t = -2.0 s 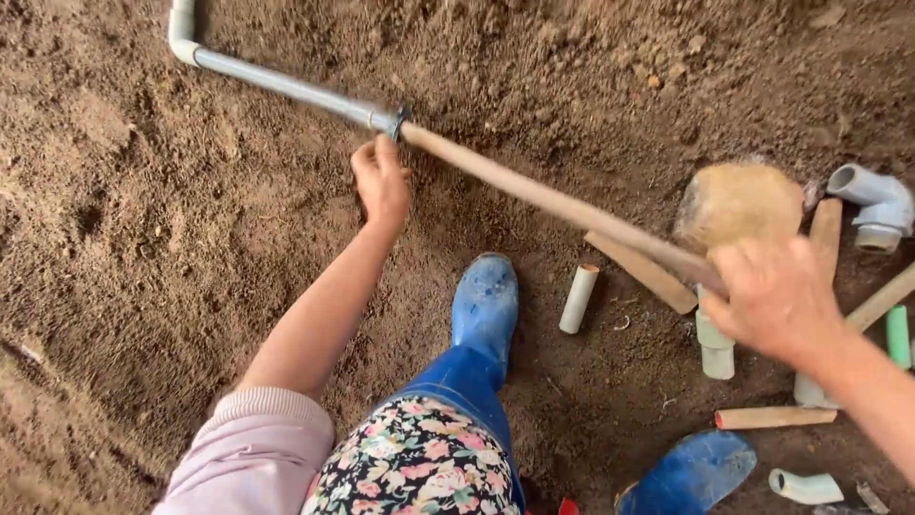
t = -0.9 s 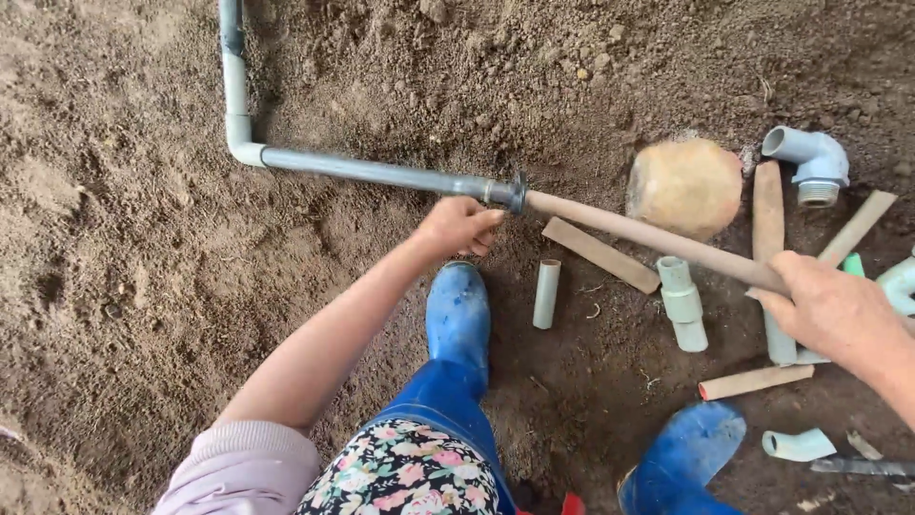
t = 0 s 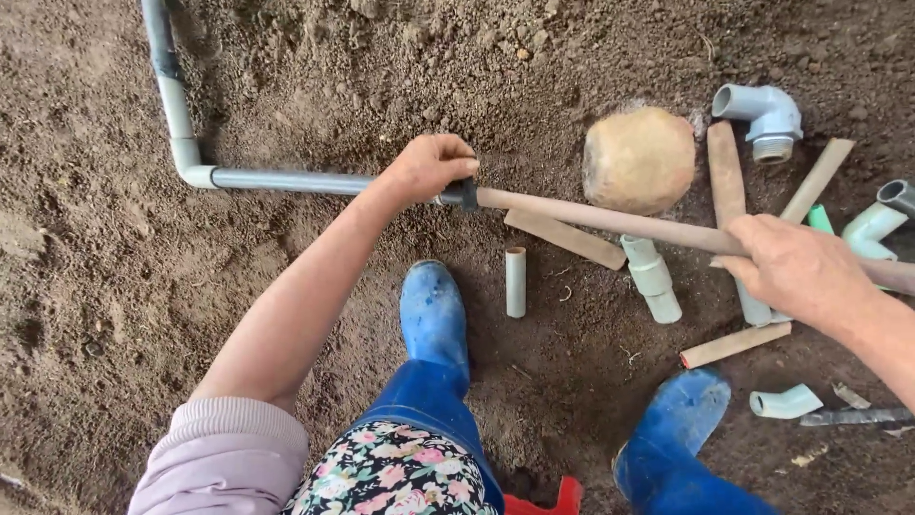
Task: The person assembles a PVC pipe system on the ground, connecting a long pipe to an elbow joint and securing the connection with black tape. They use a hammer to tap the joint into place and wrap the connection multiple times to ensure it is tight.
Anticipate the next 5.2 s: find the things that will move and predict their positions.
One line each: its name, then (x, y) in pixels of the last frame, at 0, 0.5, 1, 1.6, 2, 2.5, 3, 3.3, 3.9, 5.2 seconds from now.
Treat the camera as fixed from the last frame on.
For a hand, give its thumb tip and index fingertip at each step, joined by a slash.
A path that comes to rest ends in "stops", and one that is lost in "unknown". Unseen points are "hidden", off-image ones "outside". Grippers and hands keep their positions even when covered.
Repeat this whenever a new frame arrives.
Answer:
L-shaped grey and tan PVC pipe assembly: (365, 185) (366, 183) (364, 187) (366, 185) (365, 191) (363, 192) (358, 198) (362, 195) (362, 200) (358, 203)
long black rubber tape strip: (166, 64) (176, 71) (183, 75) (187, 76) (189, 81) (189, 82) (193, 86) (191, 82) (194, 90) (191, 92)
black rubber tape wrap: (460, 193) (463, 186) (462, 194) (465, 192) (462, 196) (460, 199) (457, 202) (455, 204) (447, 209) (448, 217)
left hand: (474, 167)/(474, 176) (473, 152)/(473, 157) (487, 172)/(478, 173) (481, 232)/(481, 172) (473, 215)/(467, 204) (468, 241)/(476, 183) (471, 246)/(472, 213) (469, 233)/(463, 194) (469, 197)/(441, 203) (478, 205)/(476, 202)
right hand: (723, 269)/(745, 251) (735, 265)/(749, 241) (737, 264)/(749, 242) (732, 257)/(750, 232) (741, 252)/(745, 229) (737, 258)/(746, 240) (713, 259)/(717, 237) (715, 259)/(732, 237) (711, 267)/(727, 245) (720, 265)/(723, 243)

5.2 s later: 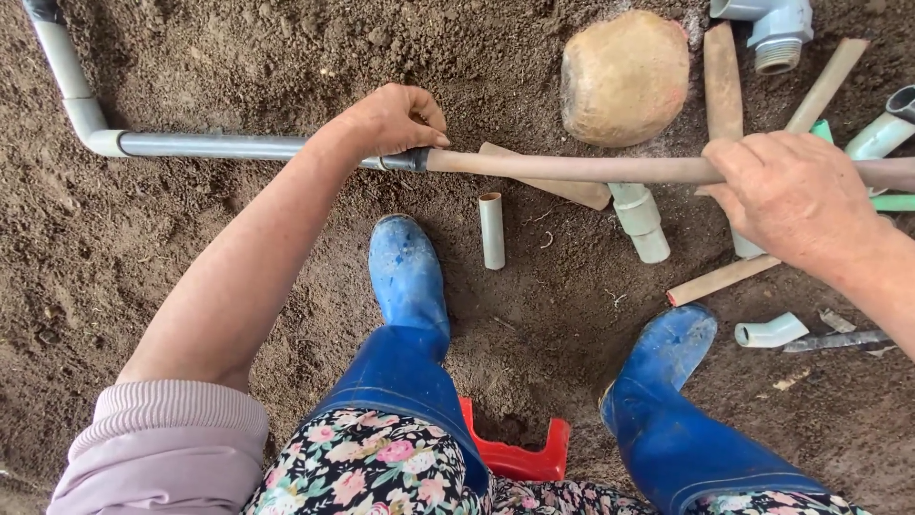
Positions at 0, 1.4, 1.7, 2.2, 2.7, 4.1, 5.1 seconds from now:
L-shaped grey and tan PVC pipe assembly: (300, 149) (317, 143) (317, 140) (314, 139) (319, 140) (317, 80) (319, 94)
long black rubber tape strip: (43, 10) (60, 9) (77, 12) (70, 12) (56, 3) outside outside
black rubber tape wrap: (410, 159) hidden hidden hidden (413, 142) (453, 48) (460, 77)
left hand: (444, 141)/(441, 138) (448, 163)/(441, 153) (449, 150)/(437, 144) (444, 145)/(432, 142) (349, 149)/(343, 140) (447, 68)/(454, 36) (449, 78)/(455, 75)
right hand: (715, 191)/(721, 166) (728, 170)/(735, 147) (716, 177)/(732, 148) (713, 171)/(728, 138) (716, 182)/(739, 148) (466, 71)/(464, 59) (458, 97)/(458, 99)

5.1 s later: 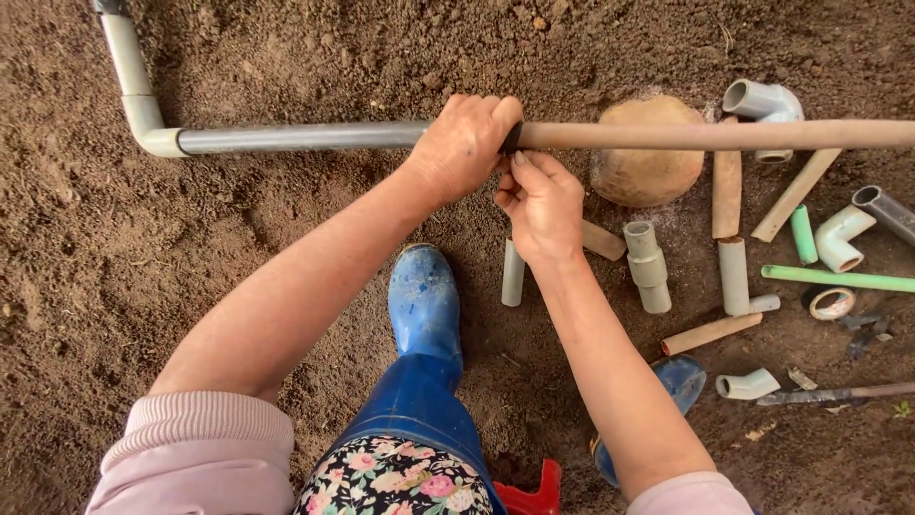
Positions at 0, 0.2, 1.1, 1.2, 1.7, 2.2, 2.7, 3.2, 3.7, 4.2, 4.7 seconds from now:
L-shaped grey and tan PVC pipe assembly: (379, 134) (382, 142) (374, 147) (376, 148) (373, 159) (473, 209) (500, 211) (587, 196) (637, 227) (657, 219) (655, 219)
long black rubber tape strip: (110, 7) outside outside outside outside (191, 72) (189, 73) (255, 61) (387, 123) (394, 122) (397, 122)
black rubber tape wrap: (512, 137) (510, 148) (504, 154) (503, 155) (493, 167) (583, 213) (616, 212) (715, 196) (742, 198) (777, 201) (772, 200)
left hand: (498, 136)/(507, 135) (496, 147)/(504, 145) (506, 174)/(508, 139) (506, 173)/(508, 138) (490, 189)/(495, 148) (237, 95)/(169, 78) (230, 104)/(206, 102) (296, 79)/(280, 79) (417, 140)/(408, 144) (367, 105)/(389, 129) (388, 107)/(399, 120)
right hand: (510, 155)/(509, 157) (511, 157)/(509, 165) (562, 158)/(551, 143) (542, 154)/(530, 124) (504, 185)/(512, 161) (610, 229)/(606, 208) (636, 227)/(630, 196) (740, 210)/(723, 177) (692, 212)/(695, 173) (405, 132)/(431, 125) (416, 127)/(412, 131)

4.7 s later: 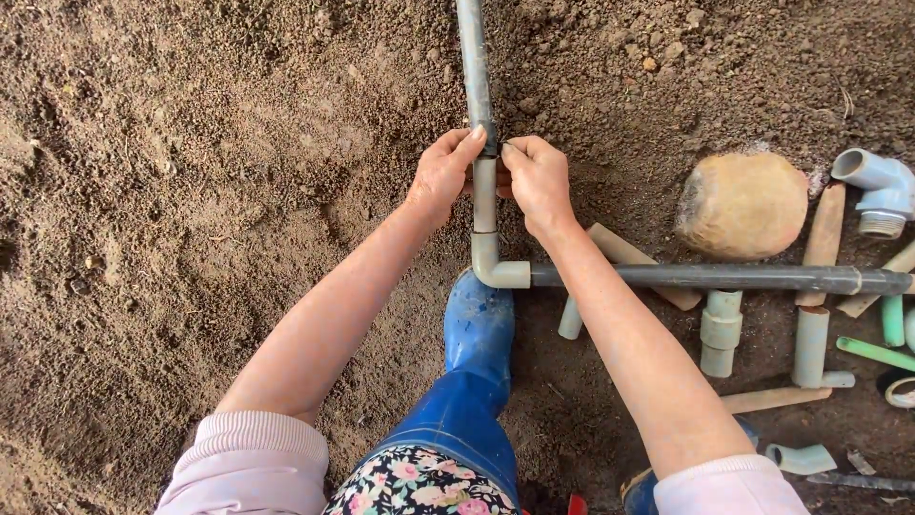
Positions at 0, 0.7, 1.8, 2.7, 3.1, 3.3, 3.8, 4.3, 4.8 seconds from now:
left hand: (484, 126)/(488, 138) (474, 132)/(486, 143) (459, 123)/(497, 147) (471, 141)/(476, 131) (475, 141)/(478, 133) (476, 139)/(477, 135) (458, 139)/(467, 134) (479, 144)/(484, 141) (478, 145)/(481, 145)
right hand: (504, 147)/(498, 150) (537, 150)/(534, 147) (511, 174)/(505, 164) (481, 161)/(498, 129) (476, 171)/(498, 130) (475, 172)/(498, 128) (479, 163)/(495, 132) (501, 147)/(493, 127) (501, 152)/(493, 142)

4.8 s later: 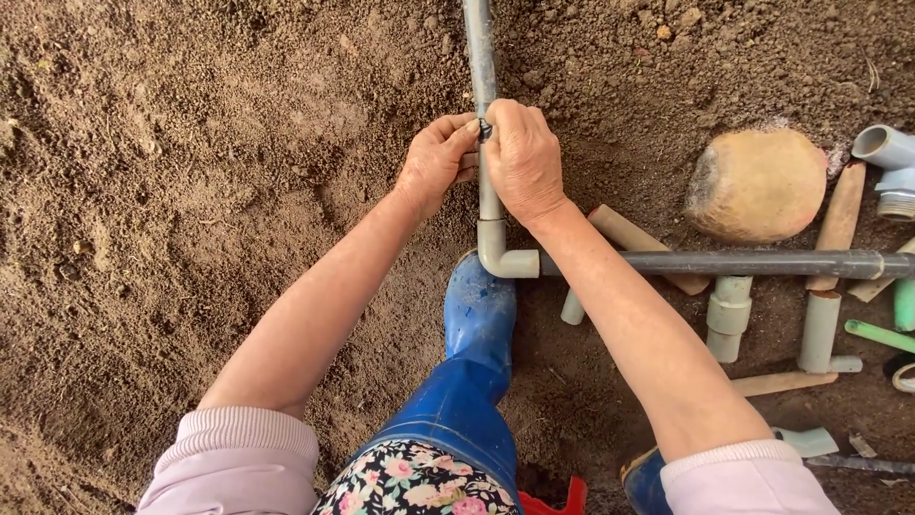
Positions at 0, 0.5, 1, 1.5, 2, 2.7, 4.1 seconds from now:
left hand: (477, 124)/(480, 125) (477, 122)/(479, 125) (479, 128)/(481, 126) (479, 127)/(482, 123) (472, 123)/(484, 106) (448, 137)/(453, 140) (497, 125)/(489, 139)
right hand: (501, 132)/(492, 121) (494, 128)/(484, 133) (511, 127)/(504, 123) (519, 105)/(529, 94) (520, 116)/(513, 121) (524, 129)/(515, 129) (474, 139)/(479, 112)

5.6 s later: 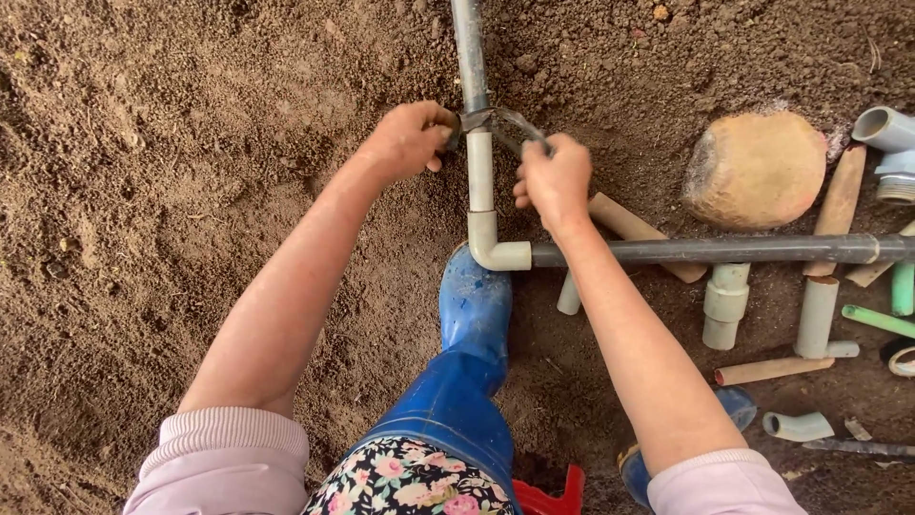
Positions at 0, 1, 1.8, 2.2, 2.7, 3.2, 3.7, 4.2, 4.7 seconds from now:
long black rubber tape strip: (488, 120) (483, 146) (521, 132) (520, 132) (499, 102) (506, 106) (502, 111) (463, 125) (428, 125)
left hand: (444, 137)/(457, 135) (529, 128)/(527, 124) (464, 144)/(473, 144) (459, 159)/(454, 160) (495, 138)/(478, 146) (445, 73)/(455, 69) (472, 156)/(482, 151) (404, 153)/(407, 154) (382, 133)/(369, 130)
right hand: (530, 149)/(519, 152) (493, 126)/(504, 121) (489, 187)/(489, 199) (492, 184)/(490, 201) (482, 130)/(492, 82) (530, 151)/(523, 157) (492, 177)/(485, 194) (493, 169)/(489, 189) (456, 133)/(459, 128)

